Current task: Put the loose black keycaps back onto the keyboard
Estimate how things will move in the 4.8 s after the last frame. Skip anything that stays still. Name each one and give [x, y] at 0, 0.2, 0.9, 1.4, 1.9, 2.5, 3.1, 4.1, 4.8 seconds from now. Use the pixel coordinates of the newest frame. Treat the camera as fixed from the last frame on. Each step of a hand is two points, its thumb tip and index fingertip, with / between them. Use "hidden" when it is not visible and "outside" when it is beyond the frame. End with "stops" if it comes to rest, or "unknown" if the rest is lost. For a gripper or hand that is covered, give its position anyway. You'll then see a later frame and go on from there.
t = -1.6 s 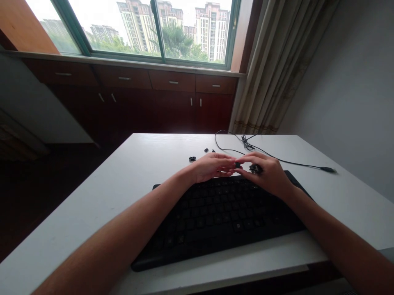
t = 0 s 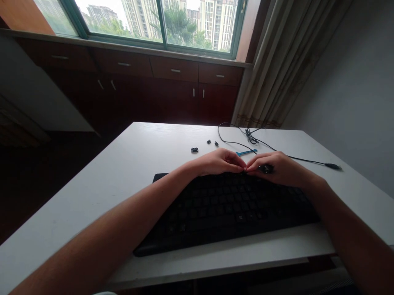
black multi-tool: [266, 169] [266, 168] [277, 146] [279, 145] [271, 147] [263, 158] [262, 151] [258, 152] [264, 147]
small black keycap: [222, 156] [222, 156] [222, 156] [222, 156] [222, 156] [222, 154] [237, 142] [238, 146] [249, 143]
left hand: [244, 171]/[247, 169] [244, 171]/[247, 169] [239, 140]/[239, 136] [227, 141]/[226, 136] [219, 155]/[229, 150] [227, 155]/[227, 156] [237, 138]/[239, 142] [234, 149]/[236, 140] [212, 163]/[213, 162]
right hand: [253, 175]/[248, 175] [253, 177]/[249, 176] [261, 135]/[280, 156] [250, 135]/[267, 163] [256, 134]/[267, 154] [269, 134]/[277, 149] [240, 152]/[243, 139] [239, 153]/[238, 144] [248, 147]/[248, 141]

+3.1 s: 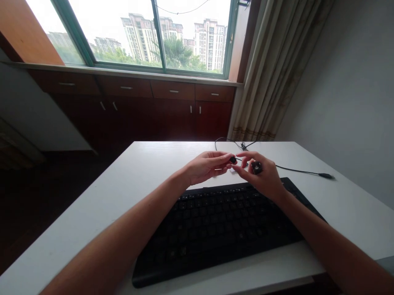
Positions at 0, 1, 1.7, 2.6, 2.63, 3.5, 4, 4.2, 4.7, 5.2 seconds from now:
black multi-tool: [256, 167] [253, 169] [258, 163] [333, 246] [334, 246] [331, 235] [327, 231] [340, 220] [331, 216] [289, 181]
small black keycap: [233, 160] [234, 163] [244, 161] [296, 224] [296, 223] [295, 221] [294, 221] hidden hidden hidden
left hand: [232, 156]/[234, 160] [231, 167]/[232, 158] [211, 181]/[211, 179] [221, 194]/[221, 193] [221, 195]/[221, 193] [223, 194]/[221, 192] [223, 194]/[222, 192] [223, 194]/[222, 192] [222, 194]/[221, 193] [206, 175]/[206, 174]
right hand: [237, 169]/[238, 157] [235, 170]/[234, 161] [243, 165]/[243, 158] [308, 236]/[298, 227] [308, 235]/[298, 227] [308, 231]/[299, 229] [308, 233]/[304, 232] [314, 221]/[324, 227] [324, 195]/[347, 231] [265, 178]/[277, 193]

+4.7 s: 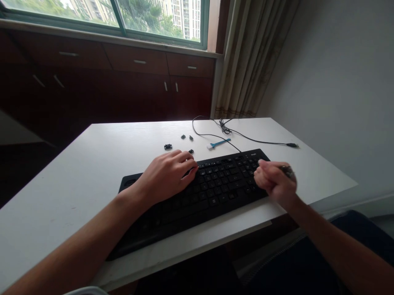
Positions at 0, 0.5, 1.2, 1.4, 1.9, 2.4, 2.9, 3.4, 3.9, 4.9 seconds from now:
black multi-tool: [286, 172] [256, 148] [196, 141] [203, 137] [212, 143] [208, 148] [209, 153] [209, 153] [210, 151] [245, 173]
small black keycap: [191, 138] [191, 138] [191, 138] [191, 137] [194, 142] [192, 146] [198, 155] [199, 154] [200, 153] [222, 169]
wide black keycap: [168, 147] [167, 147] [165, 148] [175, 143] [183, 145] [185, 144] [159, 133] [164, 141] [185, 153] [189, 152]
left hand: [197, 168]/[197, 168] [179, 152]/[180, 152] [171, 150]/[173, 148] [173, 140]/[179, 139] [180, 141]/[186, 142] [180, 142]/[185, 141] [153, 133]/[159, 130] [157, 139]/[165, 137] [179, 153]/[184, 149] [192, 165]/[196, 162]
right hand: [282, 155]/[296, 183] [235, 148]/[246, 161] [191, 143]/[191, 143] [189, 140]/[193, 141] [195, 145]/[194, 143] [194, 150]/[189, 143] [199, 155]/[199, 155] [200, 155]/[199, 155] [201, 154]/[200, 153] [229, 177]/[220, 167]

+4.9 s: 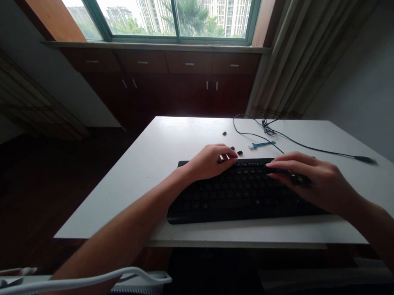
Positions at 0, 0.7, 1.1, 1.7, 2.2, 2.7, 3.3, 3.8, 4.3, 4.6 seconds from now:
black multi-tool: [299, 179] [317, 222] [312, 219] [312, 222] [334, 208] [378, 183] [331, 183] [300, 205] [238, 146] [241, 146]
small black keycap: [269, 170] [282, 199] [279, 197] [280, 198] hidden hidden hidden hidden hidden hidden
left hand: [236, 160]/[238, 159] [236, 164]/[239, 164] [236, 164]/[239, 164] [236, 164]/[239, 164] [236, 164]/[239, 164] [236, 164]/[239, 164] [236, 164]/[238, 164] [226, 150]/[229, 149] [213, 142]/[213, 142] [221, 145]/[221, 144]
right hand: [275, 179]/[268, 168] [301, 210]/[283, 204] [307, 209]/[282, 205] [305, 210]/[282, 206] [336, 159]/[365, 201] [311, 164]/[337, 205] [299, 175]/[316, 202] [279, 199]/[272, 192] [229, 152]/[233, 150] [231, 149]/[232, 148]

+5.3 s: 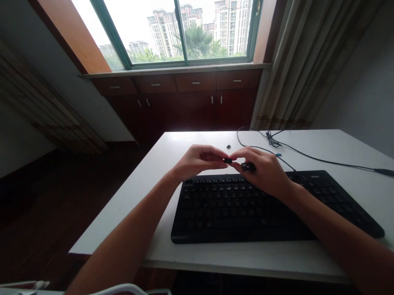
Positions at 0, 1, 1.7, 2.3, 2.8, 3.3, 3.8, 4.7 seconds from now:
black multi-tool: [248, 166] [240, 180] [240, 180] [239, 178] [228, 172] [228, 172] [224, 184] [203, 180]
wide black keycap: [227, 161] [190, 174] [188, 182] stops
left hand: [225, 168]/[228, 158] [189, 177]/[194, 172] [182, 188]/[192, 182] [184, 187]/[192, 182] [185, 187]/[191, 183] [186, 186]/[191, 182] [183, 188]/[192, 183] [183, 184]/[189, 181]
right hand: [235, 165]/[231, 159] [229, 177]/[223, 174] [232, 177]/[226, 174] [227, 177]/[225, 176] [210, 172]/[211, 173] [210, 172]/[211, 174] [210, 184]/[208, 183] [197, 183]/[192, 183]

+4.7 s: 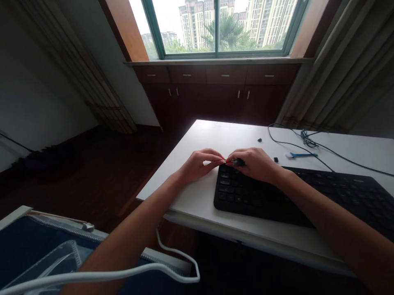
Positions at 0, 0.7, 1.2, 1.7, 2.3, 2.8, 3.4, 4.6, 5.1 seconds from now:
black multi-tool: [238, 163] [230, 148] [282, 134] [283, 152] [304, 151] [297, 155] [299, 156] [382, 143] outside
small black keycap: [276, 160] [276, 160] [276, 160] [278, 154] [286, 135] [279, 138] [279, 139] [366, 118] outside
small black keycap: [260, 140] [260, 140] [260, 140] [259, 137] [259, 144] [267, 145] [265, 145] [252, 133] hidden
left hand: [222, 163]/[227, 162] [210, 146]/[210, 144] [224, 152]/[224, 150] [263, 140]/[265, 138] [259, 141]/[261, 140] [266, 146]/[269, 141] [265, 149]/[267, 140] [251, 131]/[255, 130] unknown
right hand: [233, 165]/[227, 164] [226, 121]/[236, 145] [266, 134]/[276, 142] [273, 158]/[276, 158] [286, 139]/[276, 135] [281, 140]/[273, 137] [280, 141]/[272, 138] [371, 116]/[357, 117] outside

